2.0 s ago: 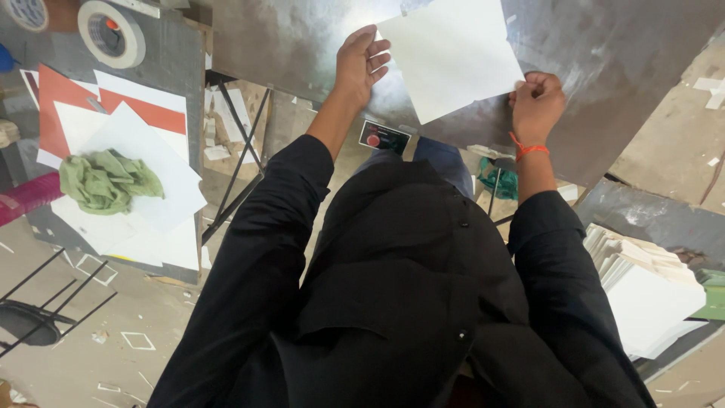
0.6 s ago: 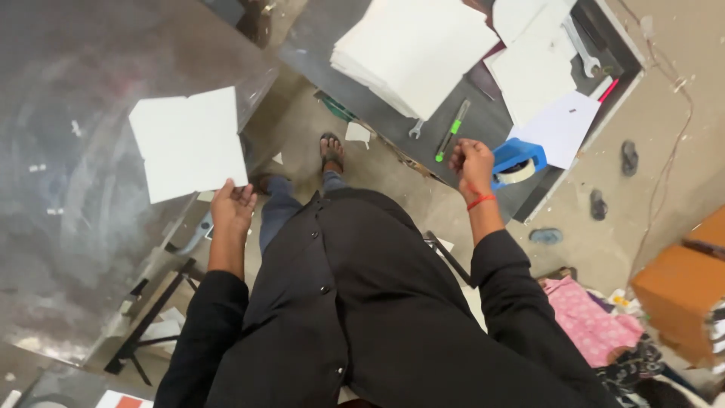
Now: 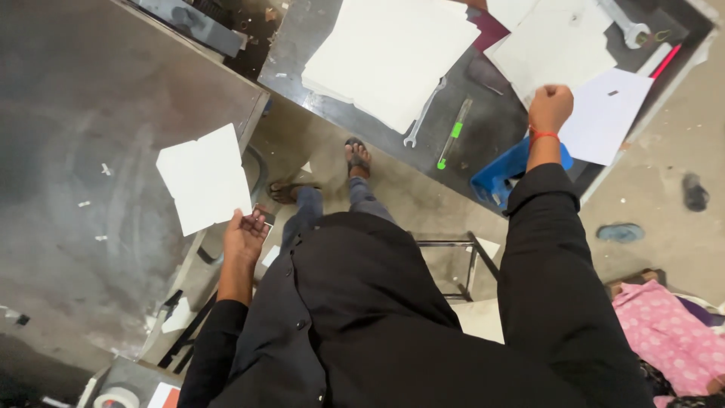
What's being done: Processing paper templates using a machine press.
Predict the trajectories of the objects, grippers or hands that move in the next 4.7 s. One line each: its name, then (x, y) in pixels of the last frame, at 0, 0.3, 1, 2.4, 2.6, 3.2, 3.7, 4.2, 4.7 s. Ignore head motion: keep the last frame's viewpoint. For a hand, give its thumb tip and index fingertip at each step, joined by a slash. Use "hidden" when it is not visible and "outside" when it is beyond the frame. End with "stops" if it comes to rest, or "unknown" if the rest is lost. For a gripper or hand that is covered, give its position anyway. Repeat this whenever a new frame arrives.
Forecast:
plain white die-cut paper template: (205, 179) (208, 176) (218, 176) (220, 163) (221, 147) (186, 161) (154, 158) (150, 156) (147, 147)
white paper template with diamond logo: (553, 51) (553, 51) (576, 77) (577, 53) (614, 88) (218, 87) (197, 166) (170, 162) (167, 157)
left hand: (236, 210)/(249, 215) (237, 211)/(249, 214) (246, 212)/(253, 217) (248, 200)/(249, 197) (248, 184)/(251, 182) (211, 200)/(227, 196) (159, 240)/(166, 232) (145, 232)/(146, 229) (138, 226)/(140, 222)
right hand: (539, 87)/(538, 91) (507, 64)/(511, 35) (520, 83)/(525, 72) (546, 99)/(540, 95) (585, 92)/(576, 101) (223, 168)/(214, 163) (181, 200)/(186, 200) (151, 182)/(153, 184) (145, 178)/(148, 179)

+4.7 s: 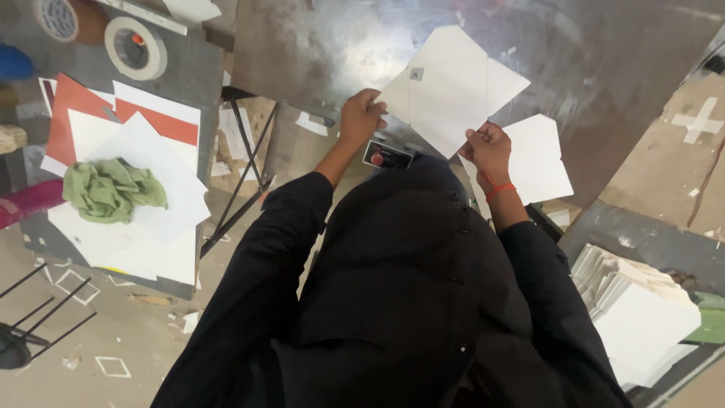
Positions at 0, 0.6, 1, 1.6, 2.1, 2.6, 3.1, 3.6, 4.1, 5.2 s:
plain white die-cut paper template: (529, 161) (547, 129) (550, 92) (541, 94) (547, 97) (545, 111) (550, 107) (552, 105) (550, 104) (555, 169)
white paper template with diamond logo: (451, 91) (451, 86) (441, 77) (433, 78) (431, 80) (429, 96) (444, 77) (447, 76) (445, 80) (441, 95)
left hand: (383, 103)/(385, 100) (381, 101)/(384, 96) (377, 98)/(380, 98) (376, 95)/(378, 97) (371, 91)/(374, 85) (374, 68)/(378, 64) (390, 39)/(386, 40) (384, 40)/(385, 44) (381, 53)/(381, 61) (376, 70)/(376, 78)
right hand: (469, 131)/(470, 136) (489, 134)/(489, 130) (488, 162)/(530, 136) (529, 140)/(571, 142) (531, 141)/(558, 152) (542, 166)/(558, 165) (530, 154)/(560, 146) (534, 155)/(559, 147) (534, 146)/(585, 155) (549, 217)/(547, 220)

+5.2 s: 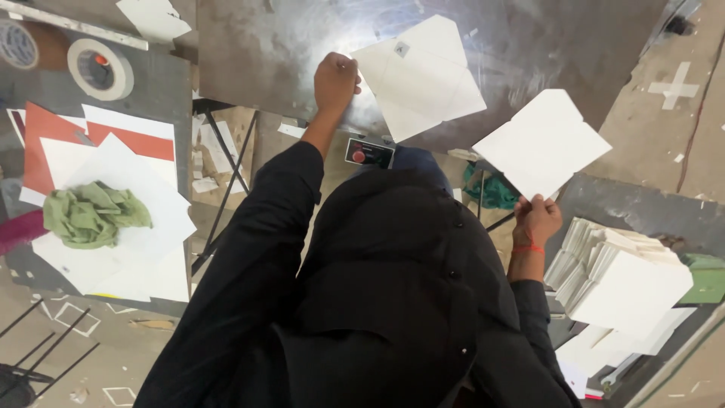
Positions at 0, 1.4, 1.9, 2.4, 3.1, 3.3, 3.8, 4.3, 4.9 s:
plain white die-cut paper template: (543, 144) (596, 93) (596, 93) (596, 93) outside outside outside (670, 52) (621, 290)
white paper template with diamond logo: (419, 77) (423, 71) (446, 138) stops
left hand: (354, 61)/(354, 69) (408, 134)/(412, 141) (355, 101)/(361, 104) outside outside outside outside outside (574, 314)/(566, 291)
right hand: (541, 194)/(540, 197) (451, 116)/(447, 121) outside outside outside outside outside (711, 143)/(715, 134) (557, 389)/(568, 386)

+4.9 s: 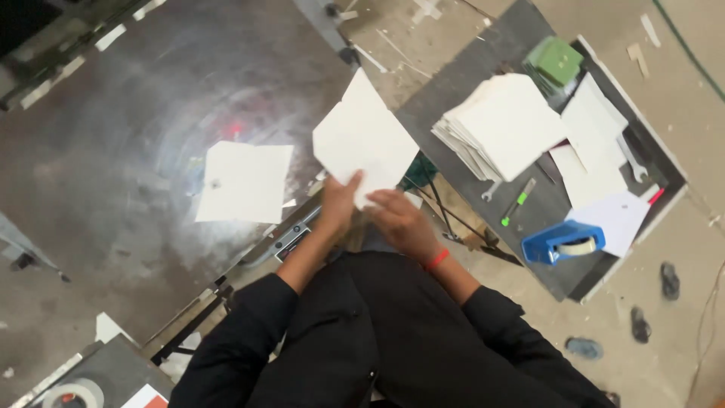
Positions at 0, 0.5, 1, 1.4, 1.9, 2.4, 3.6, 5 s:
plain white die-cut paper template: (364, 138) (458, 151) (445, 100) (445, 104) (444, 86) (499, 135) (498, 115) (498, 115)
small silver wrench: (493, 188) (493, 188) (493, 188) (493, 188) (513, 203) hidden (520, 131) (451, 145)
left hand: (360, 174)/(362, 169) (428, 160)/(432, 157) (420, 129)/(427, 138) (465, 139)/(459, 151) (485, 121)/(477, 154) (462, 127)/(453, 140) (336, 244)/(339, 245) (281, 223)/(295, 221)
right hand: (375, 215)/(370, 208) (542, 192)/(535, 191) (509, 191)/(516, 195) (514, 187)/(521, 194) (518, 189)/(524, 200) (502, 192)/(517, 195) (550, 144)/(552, 146) (294, 165)/(293, 155)

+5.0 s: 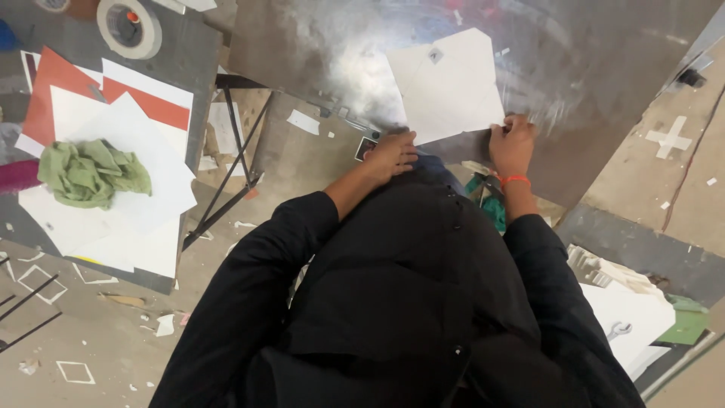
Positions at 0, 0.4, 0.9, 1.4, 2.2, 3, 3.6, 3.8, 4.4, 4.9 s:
white paper template with diamond logo: (446, 86) (449, 89) (452, 83) (457, 83) stops
left hand: (412, 135)/(413, 142) (410, 133)/(415, 143) (415, 134)/(422, 142) (422, 134)/(429, 144) (421, 136)/(430, 143) (396, 93)/(402, 87) (400, 86)/(407, 81) stops
right hand: (494, 126)/(507, 121) (496, 129)/(506, 130) (517, 119)/(517, 120) (528, 111)/(528, 111) (533, 107)/(530, 108) (535, 109)/(534, 110) (536, 114)/(534, 115) (535, 116)/(532, 117) (537, 116)/(534, 117) (542, 110)/(537, 111)

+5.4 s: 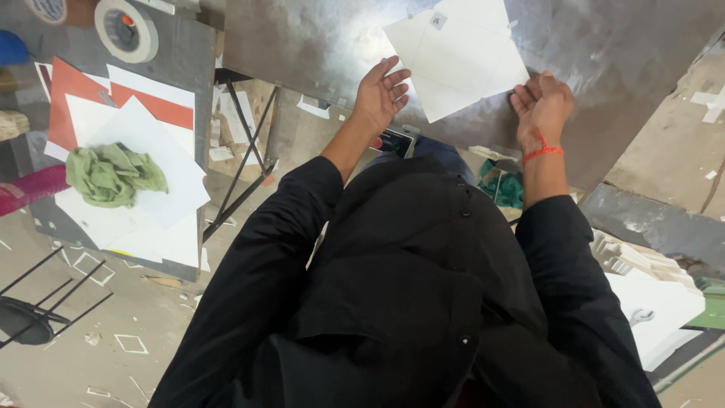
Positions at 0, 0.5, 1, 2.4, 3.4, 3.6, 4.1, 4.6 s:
white paper template with diamond logo: (457, 54) (455, 54) (456, 54) (455, 70) stops
left hand: (384, 61)/(398, 59) (383, 60)/(397, 56) (383, 55)/(398, 53) (370, 87)/(380, 81) (388, 113)/(392, 113) (389, 113)/(392, 115) (396, 103)/(398, 99) (402, 76)/(404, 44)
right hand: (548, 73)/(544, 77) (547, 73)/(540, 77) (547, 73)/(537, 77) (523, 117)/(519, 119) (552, 146)/(539, 152) (558, 147)/(546, 151) (550, 140)/(540, 145) (521, 128)/(520, 131)

